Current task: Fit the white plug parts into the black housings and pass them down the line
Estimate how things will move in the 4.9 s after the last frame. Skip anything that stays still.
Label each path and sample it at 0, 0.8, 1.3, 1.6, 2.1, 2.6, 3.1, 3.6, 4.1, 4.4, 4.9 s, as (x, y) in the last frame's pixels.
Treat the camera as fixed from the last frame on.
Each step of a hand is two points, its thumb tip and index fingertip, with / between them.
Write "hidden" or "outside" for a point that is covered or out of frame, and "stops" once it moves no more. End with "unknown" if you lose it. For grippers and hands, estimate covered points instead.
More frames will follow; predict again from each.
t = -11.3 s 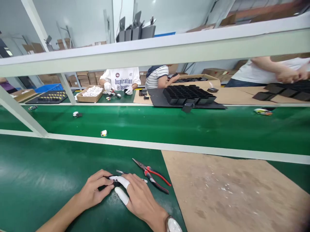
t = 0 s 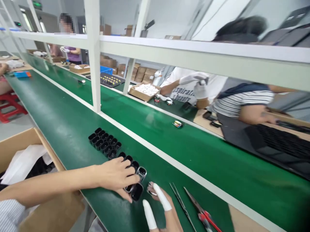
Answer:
white plug part: (152, 189) (152, 189) (152, 189) (152, 189) (152, 189) (152, 189) (152, 189) (152, 189) (152, 189) (152, 189) (158, 195)
white plug part: hidden (127, 109) (127, 109) (127, 109) (127, 109) (127, 119) (158, 158) (156, 161) stops
bunch of black housings: (132, 177) (127, 164) (126, 164) (126, 164) (129, 160) stops
black housing: hidden hidden hidden hidden hidden (133, 174) (133, 174) (133, 174) (133, 174) (133, 173) (152, 186)
left hand: (132, 205)/(135, 177) (118, 183)/(132, 155) (129, 182)/(138, 156) (129, 187)/(143, 163) (135, 179)/(144, 163) (129, 121)/(128, 115) (152, 159)/(161, 153) unknown
right hand: (151, 200)/(158, 182) (138, 180)/(142, 156) (135, 183)/(140, 155) (139, 182)/(146, 156) (157, 200)/(158, 180) (160, 207)/(164, 187) (160, 205)/(162, 185) (160, 204)/(163, 184) (160, 208)/(166, 187) (161, 207)/(165, 186) (166, 207)/(167, 187)

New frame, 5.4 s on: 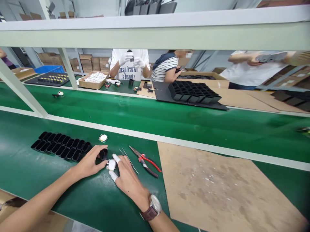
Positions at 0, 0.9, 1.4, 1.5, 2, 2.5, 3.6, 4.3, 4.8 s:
white plug part: (111, 165) (116, 160) (111, 160) (111, 160) (111, 159) (111, 159) (108, 163) (109, 166) (109, 169)
black housing: (103, 154) (104, 159) (105, 159) (105, 160) (105, 161) (105, 161) (103, 167) (106, 167) (107, 170)
metal tweezers: (129, 161) (129, 161) (129, 161) (129, 161) (129, 161) (129, 161) (129, 161) (129, 161) (122, 163)
left hand: (105, 160)/(108, 147) (105, 164)/(106, 146) (103, 164)/(107, 148) (103, 164)/(107, 148) (104, 166)/(108, 149) (104, 166)/(109, 150) (106, 171)/(108, 151) (105, 172)/(111, 151) (107, 178)/(113, 153)
right hand: (114, 170)/(112, 156) (119, 164)/(115, 153) (117, 167)/(113, 152) (117, 167)/(113, 152) (116, 166)/(114, 150) (116, 166)/(113, 151) (109, 169)/(107, 163) (118, 162)/(116, 151) (124, 165)/(119, 159)

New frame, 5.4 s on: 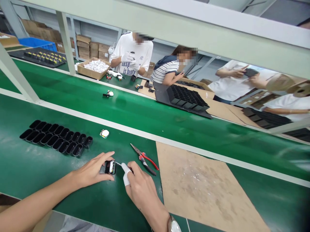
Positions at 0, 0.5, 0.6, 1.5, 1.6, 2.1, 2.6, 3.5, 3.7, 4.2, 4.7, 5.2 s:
metal tweezers: (126, 167) (126, 167) (127, 167) (127, 165) (127, 165) (127, 165) (124, 163) (125, 164) (129, 161) (135, 167) stops
left hand: (112, 178)/(115, 153) (111, 178)/(115, 153) (110, 176)/(115, 152) (108, 175)/(116, 151) (108, 175)/(115, 151) (106, 172)/(115, 151) (106, 172)/(116, 151) (106, 173)/(116, 150) (107, 173)/(115, 153) (109, 171)/(113, 159) (107, 172)/(113, 157) (109, 172)/(114, 155)
right hand: (133, 176)/(125, 175) (131, 176)/(125, 181) (133, 176)/(128, 181) (132, 174)/(127, 181) (132, 174)/(127, 181) (131, 173)/(126, 180) (125, 170)/(123, 178) (131, 171)/(127, 179) (135, 170)/(128, 170) (122, 175)/(118, 165) (116, 173)/(107, 163) (121, 168)/(117, 159)

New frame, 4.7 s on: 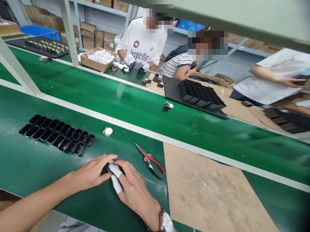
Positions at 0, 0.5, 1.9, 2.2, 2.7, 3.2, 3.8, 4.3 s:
white plug part: (111, 168) (114, 170) (149, 113) (182, 123) stops
black housing: (107, 169) (110, 170) (150, 115) (185, 127) stops
metal tweezers: (142, 177) (142, 177) (154, 175) (157, 176) (165, 188) (184, 198) (190, 202) (168, 181)
left hand: (109, 172)/(116, 157) (111, 173)/(116, 156) (106, 108)/(105, 103) (118, 112)/(114, 105) (134, 161)/(124, 165) (126, 157)/(121, 162) (123, 153)/(120, 156) (118, 157)/(116, 160)
right hand: (118, 176)/(109, 165) (124, 172)/(120, 162) (141, 174)/(136, 169) (142, 175)/(136, 171) (137, 173)/(131, 171) (143, 175)/(135, 165) (143, 177)/(136, 166) (143, 168)/(135, 161)

